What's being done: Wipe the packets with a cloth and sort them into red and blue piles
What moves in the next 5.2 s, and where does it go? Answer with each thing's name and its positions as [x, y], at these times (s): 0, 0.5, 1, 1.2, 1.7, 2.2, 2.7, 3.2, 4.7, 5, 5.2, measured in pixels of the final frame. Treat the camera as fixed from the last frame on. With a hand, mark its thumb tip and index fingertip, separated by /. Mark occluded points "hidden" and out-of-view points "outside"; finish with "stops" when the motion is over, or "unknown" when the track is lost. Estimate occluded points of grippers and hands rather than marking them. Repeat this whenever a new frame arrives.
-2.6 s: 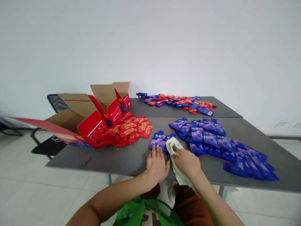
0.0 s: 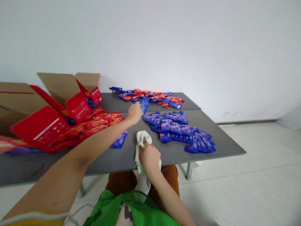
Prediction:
white cloth: [143, 146] [146, 146] [140, 151] [142, 146] [117, 144] [118, 142] [130, 148] [136, 146] [137, 152] [138, 154] [145, 151]
blue packet: [119, 140] [119, 140] [120, 133] [115, 134] [109, 129] [110, 130] [109, 138] [111, 133] [110, 141] [146, 109] [161, 96]
left hand: [138, 105]/[138, 106] [141, 124]/[145, 117] [120, 147]/[122, 140] [121, 152]/[123, 145] [116, 154]/[119, 156] [109, 169]/[123, 153] [110, 155]/[119, 152] [114, 140]/[114, 140] [112, 140]/[115, 136] unknown
right hand: [143, 145]/[145, 144] [145, 151]/[145, 148] [143, 153]/[141, 150] [142, 146]/[143, 149] [117, 143]/[122, 143] [118, 145]/[121, 142] [130, 147]/[132, 147] [135, 144]/[143, 145] [136, 150]/[141, 152] [139, 151]/[141, 152] [144, 150]/[146, 151]

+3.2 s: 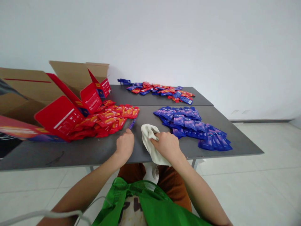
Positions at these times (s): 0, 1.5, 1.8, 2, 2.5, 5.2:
white cloth: [150, 141] [150, 147] [151, 148] [158, 146] [160, 150] [130, 147]
blue packet: [131, 126] [130, 134] [159, 104] [175, 89] [196, 113] hidden
right hand: [151, 138]/[157, 140] [150, 144]/[153, 146] [152, 145]/[154, 147] [157, 145]/[159, 145] [159, 149]/[162, 148] [134, 140]/[138, 143]

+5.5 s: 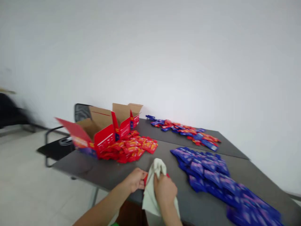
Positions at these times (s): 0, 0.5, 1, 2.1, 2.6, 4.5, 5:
white cloth: [154, 182] [157, 183] [163, 181] [140, 176] [159, 190] hidden hidden
red packet: [146, 179] [175, 179] [177, 176] [151, 168] [147, 168] hidden hidden
left hand: [151, 180]/[150, 179] [158, 182]/[160, 177] [163, 177]/[163, 178] [135, 188]/[134, 194] [144, 177]/[142, 173] [159, 127]/[158, 128] [168, 130]/[167, 128]
right hand: [158, 177]/[159, 183] [163, 173]/[165, 175] [166, 175]/[169, 179] [141, 176]/[144, 178] [162, 182]/[166, 189] unknown

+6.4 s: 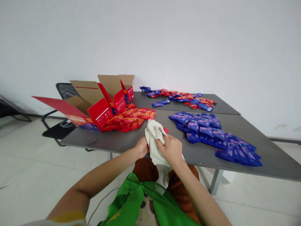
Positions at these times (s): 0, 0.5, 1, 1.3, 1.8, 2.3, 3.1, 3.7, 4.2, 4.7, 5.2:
white cloth: [155, 139] [156, 146] [154, 148] [156, 136] [154, 142] [168, 126] [150, 144] [153, 147] [157, 147] [176, 143] [177, 144]
red packet: [165, 131] [149, 145] [159, 133] [150, 143] [149, 138] [148, 133] [145, 142] [143, 149] [147, 148] [145, 143] hidden
left hand: [154, 138]/[157, 139] [155, 138]/[158, 138] [151, 128]/[159, 134] [149, 126]/[161, 136] unknown
right hand: [158, 140]/[161, 143] [157, 141]/[161, 144] [154, 142]/[157, 143] [154, 134]/[160, 137] [155, 134]/[159, 138] [171, 123]/[172, 127] [146, 147]/[148, 142] [150, 150]/[150, 145] [158, 149]/[156, 148] [173, 141]/[173, 138] [174, 143]/[174, 140]

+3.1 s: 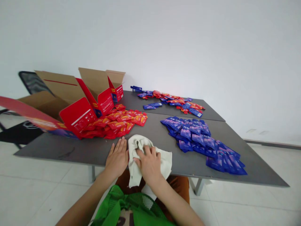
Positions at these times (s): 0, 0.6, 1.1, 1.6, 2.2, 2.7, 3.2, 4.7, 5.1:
white cloth: [140, 154] [143, 158] [148, 158] [168, 153] [170, 154] [169, 152] [168, 152] [142, 158] [151, 152]
red packet: [134, 152] [132, 160] [136, 159] [134, 153] hidden hidden hidden hidden hidden
blue packet: [149, 107] [149, 107] [149, 107] [149, 107] [149, 107] [149, 107] hidden [153, 141] [139, 153]
left hand: [127, 153]/[127, 142] [128, 151]/[127, 141] [125, 152]/[125, 138] [129, 152]/[127, 150] [100, 113]/[97, 112] [146, 105]/[146, 105] unknown
right hand: [136, 159]/[138, 152] [140, 162]/[140, 156] [149, 160]/[146, 158] [166, 150]/[165, 146] [166, 153]/[166, 149] [164, 153]/[164, 150] [163, 155]/[163, 151] [137, 160]/[140, 157] [151, 151]/[149, 147]

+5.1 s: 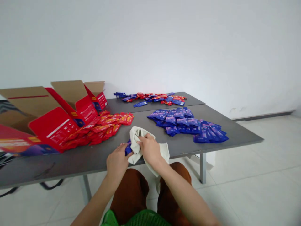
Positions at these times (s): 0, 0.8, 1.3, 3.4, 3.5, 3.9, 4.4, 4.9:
white cloth: [139, 143] [128, 146] [134, 144] hidden hidden [149, 138] [144, 140] [134, 133]
blue packet: [128, 148] [132, 132] [118, 135] [180, 113] stops
blue packet: [140, 104] [140, 104] [140, 104] [144, 102] [143, 103] [131, 124] [132, 139] hidden
left hand: [130, 150]/[128, 143] [114, 137]/[110, 133] [111, 137]/[111, 133] [145, 102]/[143, 101] [142, 102]/[141, 102] [132, 118]/[128, 123] [111, 155]/[129, 143] [113, 158]/[129, 153]
right hand: [138, 141]/[137, 139] [128, 146]/[126, 147] [134, 144]/[131, 145] unknown

